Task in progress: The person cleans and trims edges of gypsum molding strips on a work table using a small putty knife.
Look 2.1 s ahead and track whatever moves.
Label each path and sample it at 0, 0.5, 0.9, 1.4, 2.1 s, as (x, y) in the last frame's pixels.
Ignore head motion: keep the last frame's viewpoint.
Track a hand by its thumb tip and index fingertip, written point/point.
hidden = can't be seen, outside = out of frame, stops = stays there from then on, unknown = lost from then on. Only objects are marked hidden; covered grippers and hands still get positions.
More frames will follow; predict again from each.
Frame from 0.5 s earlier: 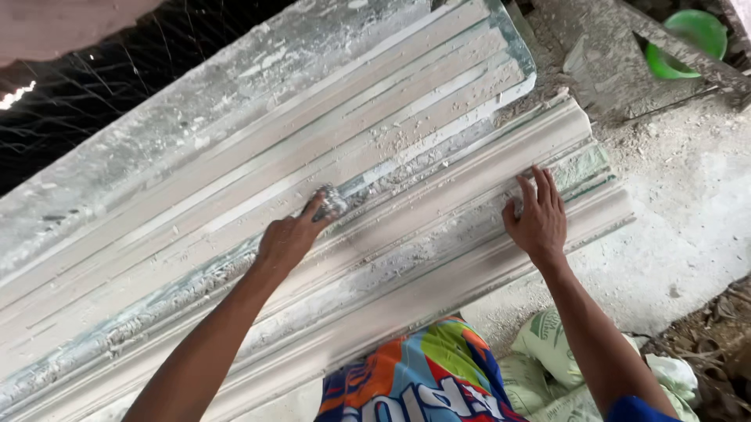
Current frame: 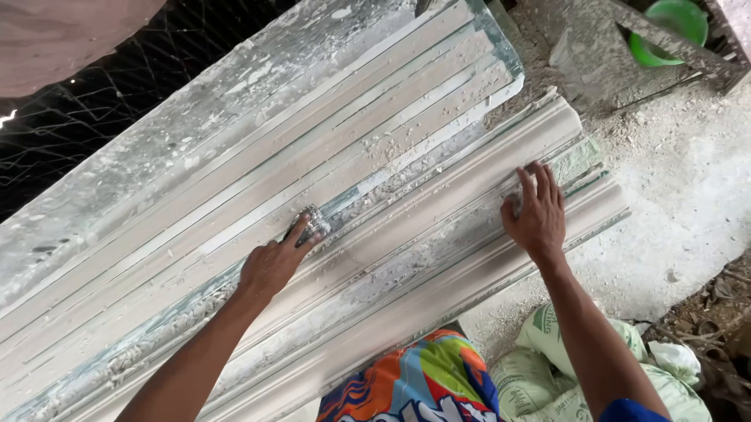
small putty knife: (307, 227) (376, 180) (347, 199) (433, 146) (454, 132)
left hand: (282, 259)/(315, 238) (366, 204)/(381, 191) (320, 228)/(351, 211) (424, 166)/(437, 155) (430, 158)/(457, 142)

